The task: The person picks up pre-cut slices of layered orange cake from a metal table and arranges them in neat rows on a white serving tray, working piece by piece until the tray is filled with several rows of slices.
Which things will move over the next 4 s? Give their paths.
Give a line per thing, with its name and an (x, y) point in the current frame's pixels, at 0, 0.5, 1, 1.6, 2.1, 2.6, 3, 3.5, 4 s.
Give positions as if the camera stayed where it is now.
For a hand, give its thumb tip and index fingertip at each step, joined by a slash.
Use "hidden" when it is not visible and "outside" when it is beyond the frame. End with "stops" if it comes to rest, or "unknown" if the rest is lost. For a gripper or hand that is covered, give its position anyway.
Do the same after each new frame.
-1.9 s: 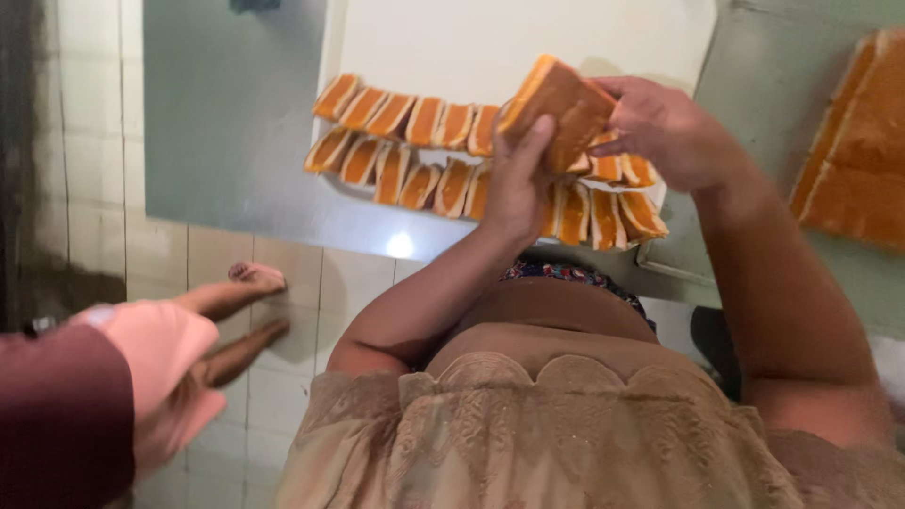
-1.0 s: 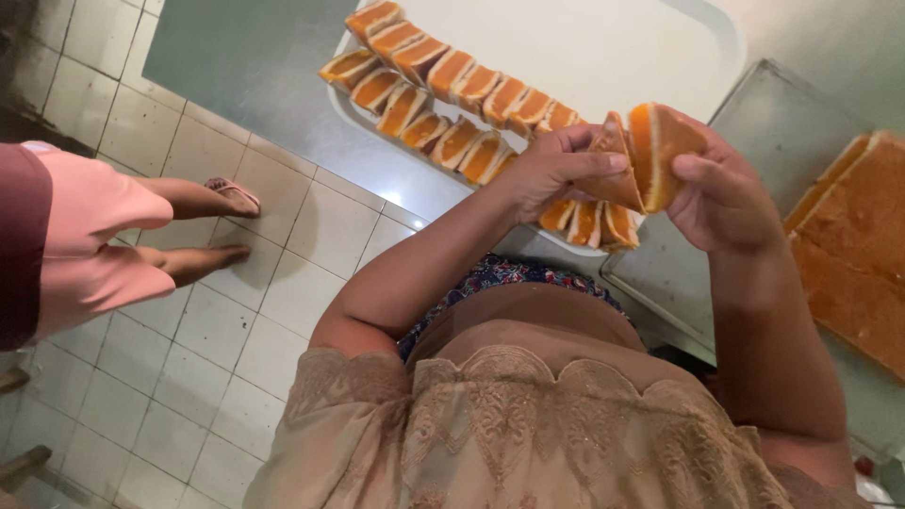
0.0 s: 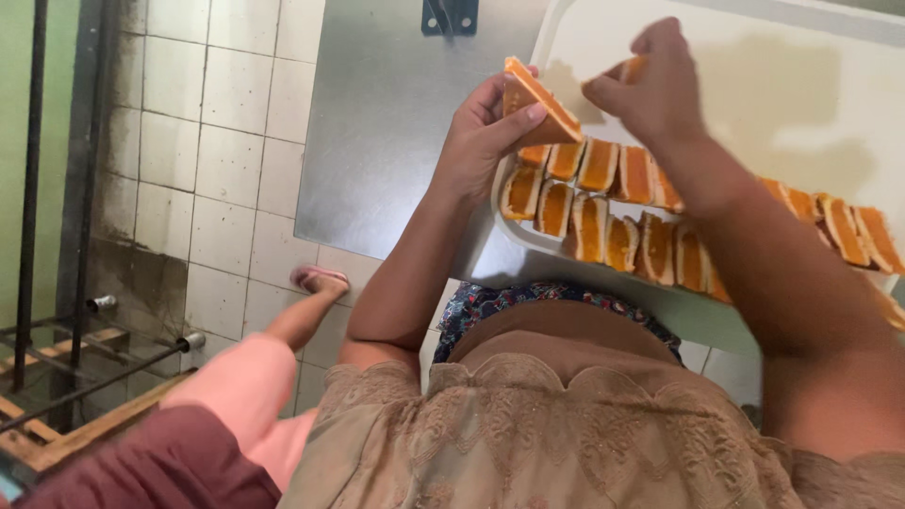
triangular orange cake slice: (628, 72) (577, 79) (568, 73) (575, 86) (576, 81) (573, 82) (573, 87) (604, 78) (618, 78)
triangular orange cake slice: (537, 110) (506, 93) (504, 87) (619, 64) (612, 106) (602, 89) (599, 97) (633, 89) (634, 89)
left hand: (537, 110)/(537, 72) (507, 98)/(502, 63) (510, 96)/(503, 59) (605, 15)/(616, 45) (566, 88)/(559, 52) (565, 92)/(567, 58) (565, 91)/(561, 77) (609, 76)/(605, 50) outside
right hand: (596, 85)/(644, 40) (567, 96)/(608, 29) (558, 90)/(604, 21) (620, 105)/(610, 43) (642, 113)/(601, 97) (611, 90)/(622, 68) (609, 87)/(624, 67) (627, 106)/(645, 73) outside

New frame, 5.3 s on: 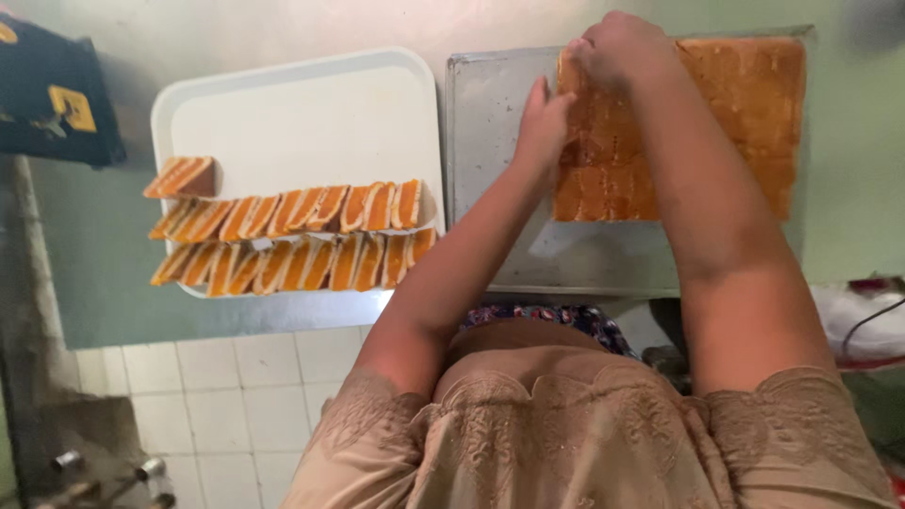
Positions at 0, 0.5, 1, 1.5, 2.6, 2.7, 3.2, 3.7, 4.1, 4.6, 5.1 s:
triangular orange cake slice: (574, 76) (571, 71) (568, 82) (570, 90) (546, 61) (523, 60) (265, 135) (263, 146) (261, 154) (259, 163) (271, 164)
triangular orange cake slice: (597, 61) (591, 56) (593, 69) (600, 74) outside outside (346, 101) (286, 159) (294, 160) (274, 165) (269, 177)
left hand: (574, 88)/(551, 71) (576, 50)/(564, 54) (575, 71)/(570, 79) (584, 61)/(559, 42) (543, 60)/(498, 18) (521, 62)/(474, 17) (283, 133)/(227, 81) (276, 153)/(251, 104) (288, 160)/(268, 116) (275, 167)/(273, 135) (280, 178)/(278, 159)
right hand: (572, 40)/(582, 48) (587, 43)/(575, 44) (591, 59)/(576, 62) (600, 77)/(578, 68) outside outside (357, 95)/(364, 59) (301, 156)/(311, 116) (316, 159)/(328, 119) (293, 149)/(323, 137) (288, 147)/(324, 156)

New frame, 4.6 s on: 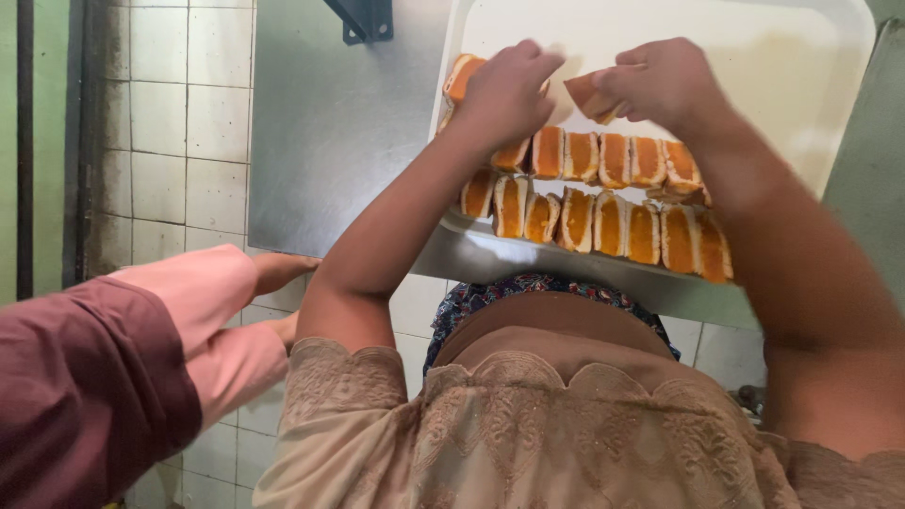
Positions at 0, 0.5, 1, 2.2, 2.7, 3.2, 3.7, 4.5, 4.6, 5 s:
triangular orange cake slice: (544, 88) (535, 91) (538, 88) (519, 85) stops
triangular orange cake slice: (594, 95) (549, 107) (563, 86) stops
left hand: (548, 97)/(560, 57) (523, 111)/(533, 87) (538, 98)/(535, 81) outside outside outside outside outside outside outside
right hand: (593, 80)/(615, 75) (559, 76)/(584, 98) (552, 118)/(583, 64) outside outside outside outside outside outside outside

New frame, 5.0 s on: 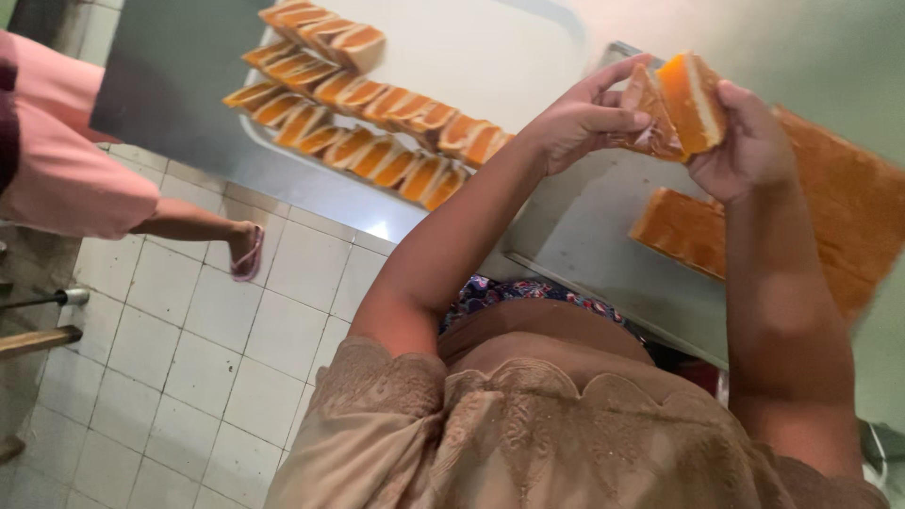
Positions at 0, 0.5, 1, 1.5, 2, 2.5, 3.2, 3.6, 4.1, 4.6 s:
triangular orange cake slice: (646, 113) (478, 68) (438, 70) (451, 99) hidden hidden (394, 55) stops
triangular orange cake slice: (693, 102) (510, 44) (488, 41) (505, 69) (493, 61) (486, 62) (460, 54) (451, 59) (449, 90) (437, 75)
left hand: (641, 122)/(646, 62) (503, 90)/(545, 5) (441, 82)/(504, 50) (445, 110)/(462, 101) (441, 88)/(447, 81) (448, 84)/(456, 65) (483, 31)/(494, 22) (487, 69)/(509, 19) (452, 104)/(520, 87) (418, 27)/outside
right hand: (727, 85)/(686, 80) (567, 62)/(548, 45) (537, 74)/(527, 58) (547, 100)/(553, 81) (541, 93)/(539, 74) (537, 90)/(529, 74) (493, 64)/(508, 41) (500, 69)/(532, 46) (488, 129)/(524, 76) (455, 106)/(476, 101)

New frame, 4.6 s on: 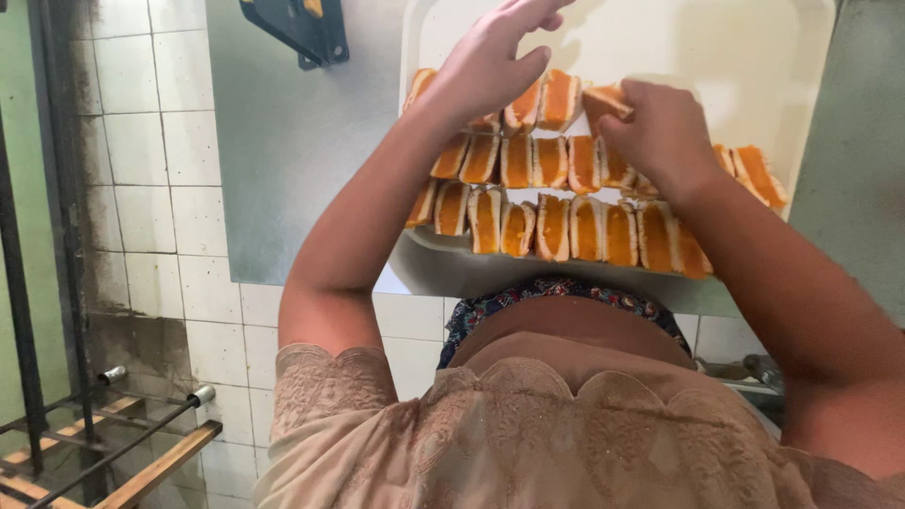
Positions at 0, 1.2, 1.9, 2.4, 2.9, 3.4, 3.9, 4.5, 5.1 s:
triangular orange cake slice: hidden outside outside outside outside outside outside outside (688, 66)
triangular orange cake slice: hidden outside outside outside outside outside outside outside (615, 122)
left hand: (545, 50)/outside (752, 104)/(779, 83) outside/(877, 145) outside/(853, 161) (888, 190)/(846, 157) (849, 223)/(844, 137) (844, 224)/(811, 144) (892, 180)/(803, 94) (565, 104)/(490, 19)
right hand: (600, 123)/(620, 108) (848, 155)/(854, 133) (892, 244)/outside outside (904, 230)/(881, 157) outside/(854, 182) outside/(867, 175) outside (656, 67)/(700, 19)

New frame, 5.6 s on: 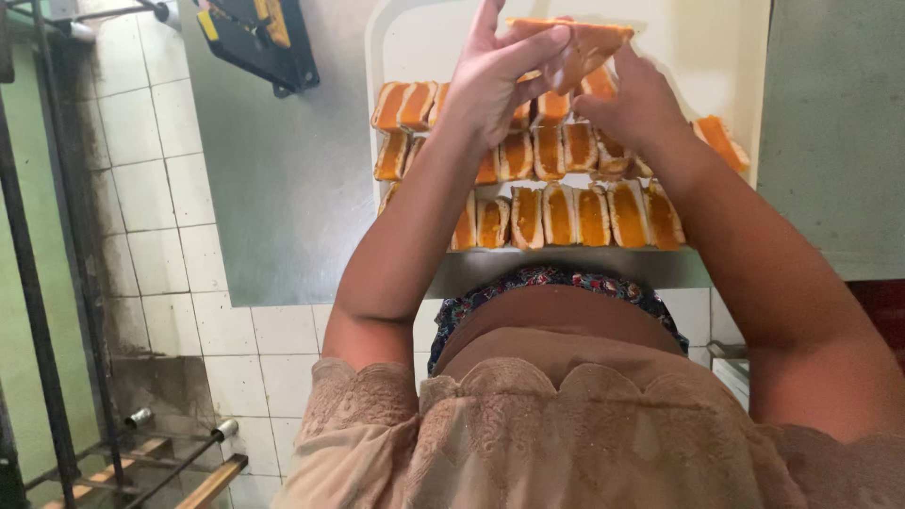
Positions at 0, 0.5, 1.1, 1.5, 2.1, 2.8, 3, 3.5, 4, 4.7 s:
triangular orange cake slice: (574, 48) (622, 22) (675, 38) (656, 85) (635, 83) (632, 77) stops
left hand: (564, 28)/outside (618, 15)/outside (688, 31)/outside (616, 13)/outside (616, 56)/(618, 34) (825, 54)/(824, 27) outside outside/(886, 109) outside/(868, 155) outside/(901, 170)
right hand: (582, 101)/(613, 37) outside (661, 80)/(642, 20) (658, 112)/(638, 85) (664, 56)/(648, 72) (886, 91)/(891, 60) outside outside outside outside

